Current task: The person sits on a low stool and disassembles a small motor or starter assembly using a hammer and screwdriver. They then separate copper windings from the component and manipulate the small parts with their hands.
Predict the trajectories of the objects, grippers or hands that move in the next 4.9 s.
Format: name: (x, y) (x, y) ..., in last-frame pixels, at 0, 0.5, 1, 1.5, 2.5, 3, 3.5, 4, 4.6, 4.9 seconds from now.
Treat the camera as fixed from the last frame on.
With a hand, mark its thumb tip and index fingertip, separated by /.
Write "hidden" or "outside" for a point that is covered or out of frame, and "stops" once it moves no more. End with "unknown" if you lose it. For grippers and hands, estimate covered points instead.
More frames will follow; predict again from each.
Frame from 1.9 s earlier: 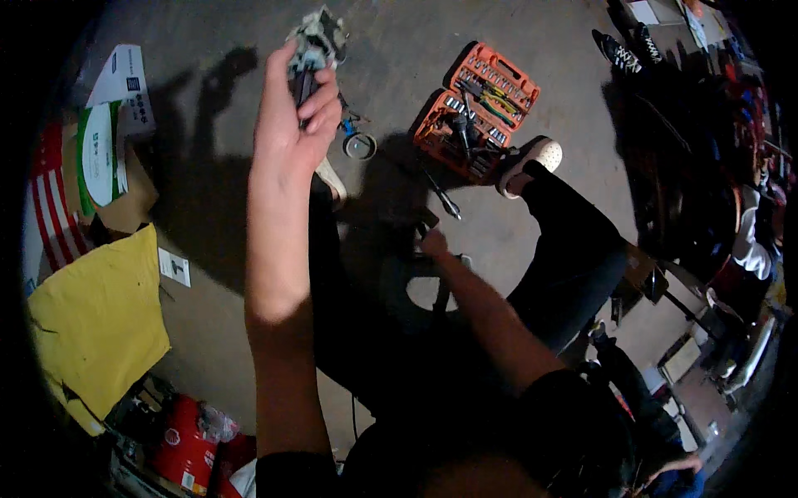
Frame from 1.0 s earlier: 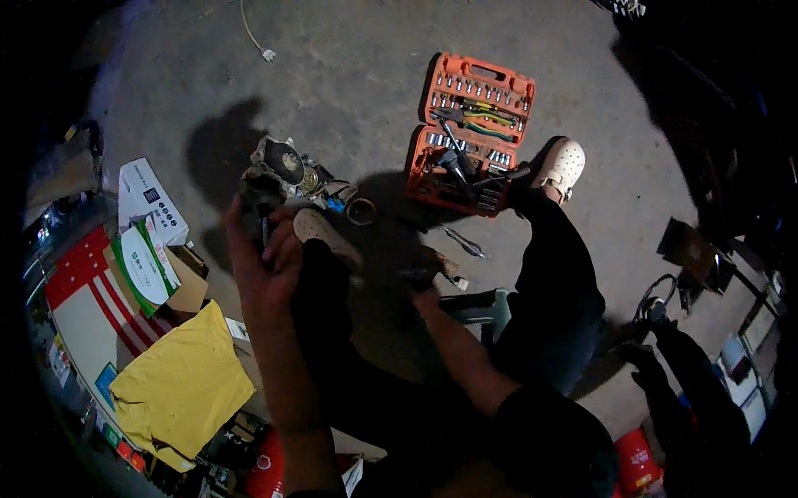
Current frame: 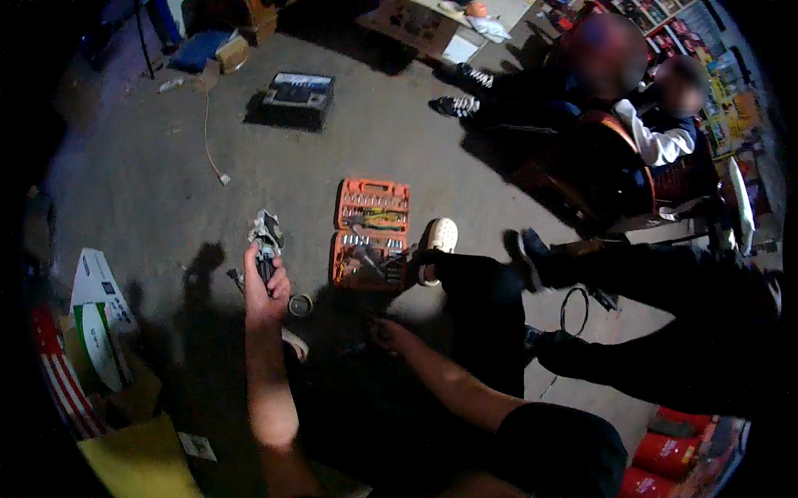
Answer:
small motor with white gear housing: (266, 244) (278, 243) (296, 233) (307, 248) (336, 278) (369, 308) (366, 318) (368, 335) (369, 329) (363, 322)
hammer with rusty head: (372, 336) (372, 340) (372, 344) (381, 351) (397, 335) (402, 355) (407, 353) (407, 358) (413, 360) (409, 354)
left hand: (252, 242)/(269, 255) (265, 241)/(276, 250) (281, 240)/(302, 252) (295, 250)/(310, 266) (352, 319)/(321, 286) (365, 349)/(348, 306) (350, 334)/(336, 331) outside (340, 331)/(351, 332) (332, 333)/(347, 324)
right hand: (372, 323)/(371, 331) (365, 327)/(365, 335) (368, 334)/(370, 340) (371, 342)/(375, 349) (377, 304)/(367, 313) (384, 303)/(379, 310) (381, 315)/(377, 316) (382, 323)/(388, 339) (381, 327)/(392, 333) (375, 315)/(390, 326)

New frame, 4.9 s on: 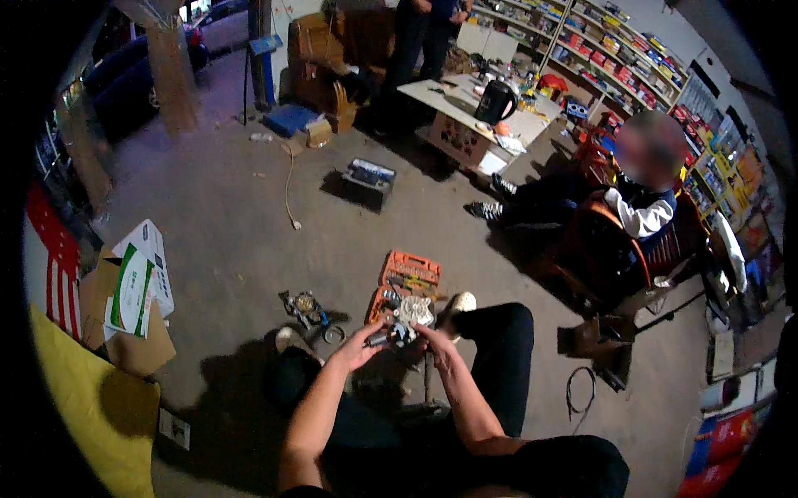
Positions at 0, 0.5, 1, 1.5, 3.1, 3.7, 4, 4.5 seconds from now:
small motor with white gear housing: (401, 325) (411, 325) (411, 330) (415, 327) (311, 250) (325, 241) (352, 233) (376, 237)
hammer with rusty head: (430, 364) (440, 354) (440, 355) (439, 353) (361, 294) (355, 298) (368, 259) hidden
left hand: (377, 322)/(389, 322) (378, 312)/(402, 314) (390, 323)/(405, 321) (402, 339)/(406, 331) (302, 254)/(315, 262) (321, 249)/(327, 258) (353, 246)/(353, 251) (358, 241)/(372, 259)
right hand: (411, 323)/(420, 338) (425, 320)/(426, 331) (426, 326)/(426, 333) (423, 328)/(428, 337) (354, 302)/(357, 310) (355, 315)/(361, 316) (373, 245)/(371, 252) (388, 255)/(391, 255)

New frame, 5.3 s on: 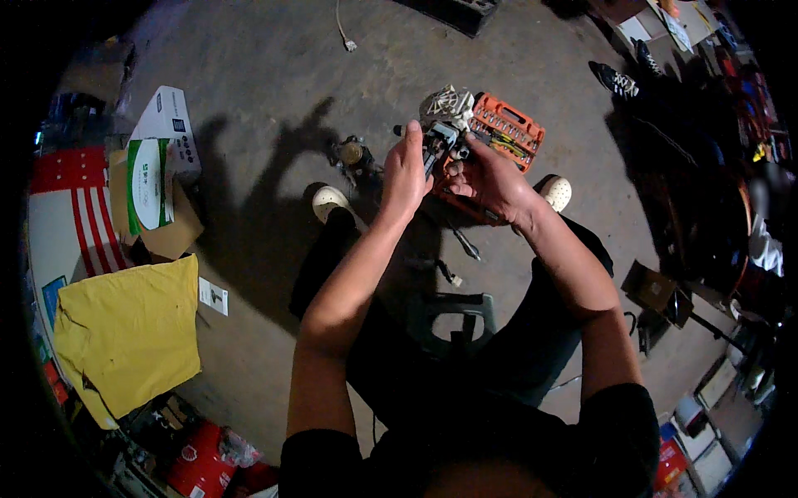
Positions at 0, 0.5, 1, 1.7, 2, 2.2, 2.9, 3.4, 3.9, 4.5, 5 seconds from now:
small motor with white gear housing: (443, 126) (439, 129) (446, 120) (463, 117) (463, 120) (462, 125) (455, 125) (443, 120) (438, 118) stops
left hand: (410, 120)/(437, 150) (412, 122)/(433, 153) (423, 126)/(433, 144) (438, 143)/(435, 138) (427, 133)/(439, 146) (411, 123)/(443, 147) (443, 142)/(453, 153) (450, 150)/(447, 155) (448, 153)/(437, 153) (446, 155)/(437, 151) (428, 140)/(436, 148)
right hand: (469, 137)/(451, 153) (458, 143)/(446, 153) (446, 166)/(451, 154) (453, 171)/(458, 160) (451, 173)/(462, 165) (457, 164)/(461, 168) (477, 126)/(461, 155) (470, 127)/(454, 148) (455, 140)/(456, 148) (449, 147)/(453, 132) (451, 151)/(453, 131)

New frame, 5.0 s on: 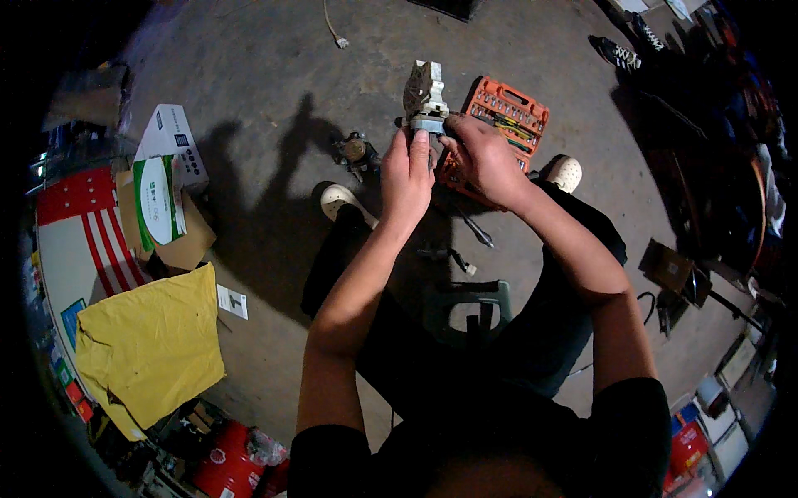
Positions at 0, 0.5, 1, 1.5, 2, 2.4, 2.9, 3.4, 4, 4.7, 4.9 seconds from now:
small motor with white gear housing: (425, 110) (443, 109) (452, 112) (466, 111) (462, 112) (461, 114) (451, 125) (382, 111) (376, 101) (360, 87) (360, 89)
long dark-handled screwdriver: (476, 229) (476, 229) (476, 229) (476, 229) (476, 229) (476, 229) (476, 229) (476, 229) (476, 227) (438, 153) (443, 159)
left hand: (422, 132)/(432, 140) (426, 132)/(433, 148) (427, 127)/(443, 139) (426, 124)/(447, 131) (435, 123)/(448, 135) (429, 118)/(445, 143) (423, 116)/(448, 149) (369, 111)/(387, 127) (349, 118)/(368, 127) (345, 103)/(368, 111) (346, 103)/(368, 105)
right hand: (447, 142)/(448, 121) (459, 143)/(461, 136) (470, 129)/(463, 134) (463, 157)/(471, 144) (458, 162)/(472, 150) (460, 163)/(472, 147) (460, 151)/(474, 140) (455, 186)/(456, 176) (477, 239)/(483, 227) (458, 180)/(468, 180) (464, 182)/(472, 183)

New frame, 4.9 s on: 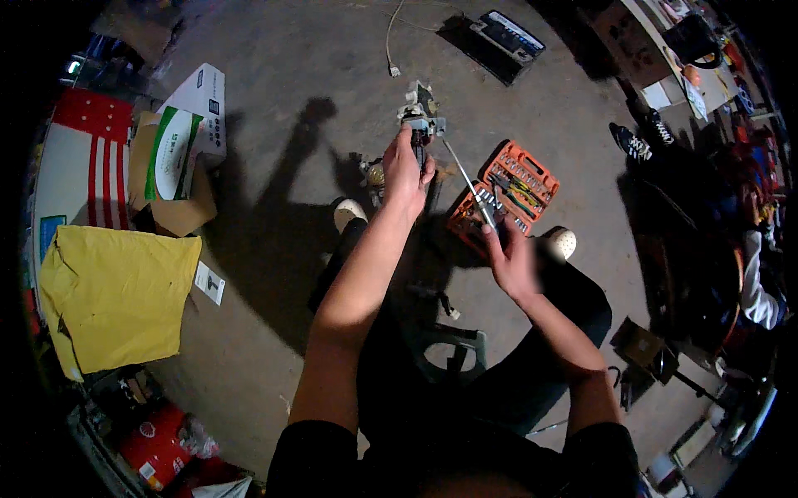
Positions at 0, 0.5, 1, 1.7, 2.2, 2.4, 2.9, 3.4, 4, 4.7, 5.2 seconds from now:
small motor with white gear housing: (420, 118) (426, 125) (434, 125) (465, 129) (460, 135) (479, 153) (473, 144) (464, 171) (446, 204) (486, 260) (577, 384)
long dark-handled screwdriver: (478, 199) (475, 189) (482, 194) (496, 188) (489, 189) (486, 177) (479, 181) (479, 208) (464, 238) (516, 359) (559, 476)
left hand: (405, 127)/(422, 135) (413, 132)/(427, 145) (427, 132)/(436, 145) (465, 139)/(459, 155) (475, 164)/(455, 167) (484, 175)/(472, 175) (472, 189)/(466, 182) (447, 209)/(446, 195) (440, 240)/(429, 236) (473, 304)/(471, 298) (548, 384)/(544, 392)
right hand: (487, 224)/(490, 228) (478, 215)/(485, 222) (478, 215)/(483, 228) (490, 208)/(489, 223) (487, 205)/(497, 206) (489, 195)/(483, 213) (486, 201)/(485, 220) (476, 216)/(481, 251) (459, 237)/(468, 264) (489, 325)/(487, 332) (541, 411)/(530, 407)

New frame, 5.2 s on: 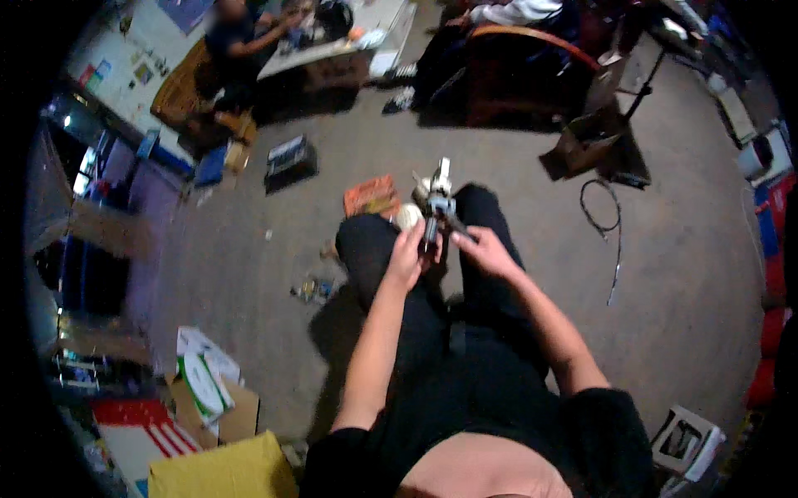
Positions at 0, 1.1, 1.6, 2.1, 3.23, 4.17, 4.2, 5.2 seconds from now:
small motor with white gear housing: (438, 203) (467, 213) (481, 226) (481, 223) (477, 215) (474, 216) (474, 216) (480, 212)
long dark-handled screwdriver: (455, 225) (464, 230) (473, 240) (475, 232) (479, 224) (487, 210) (488, 210) (486, 203)
left hand: (417, 223)/(434, 231) (413, 194)/(412, 194) (415, 137)/(417, 134) (425, 131)/(427, 131) (432, 132)/(435, 132) (460, 236)/(454, 238) (461, 238)/(454, 240) (479, 234)/(470, 239)
right hand: (451, 239)/(458, 250) (463, 225)/(464, 237) (469, 238)/(469, 253) (468, 235)/(474, 246) (482, 231)/(484, 234) (499, 211)/(499, 209) (500, 211)/(499, 210) (496, 201)/(496, 201)

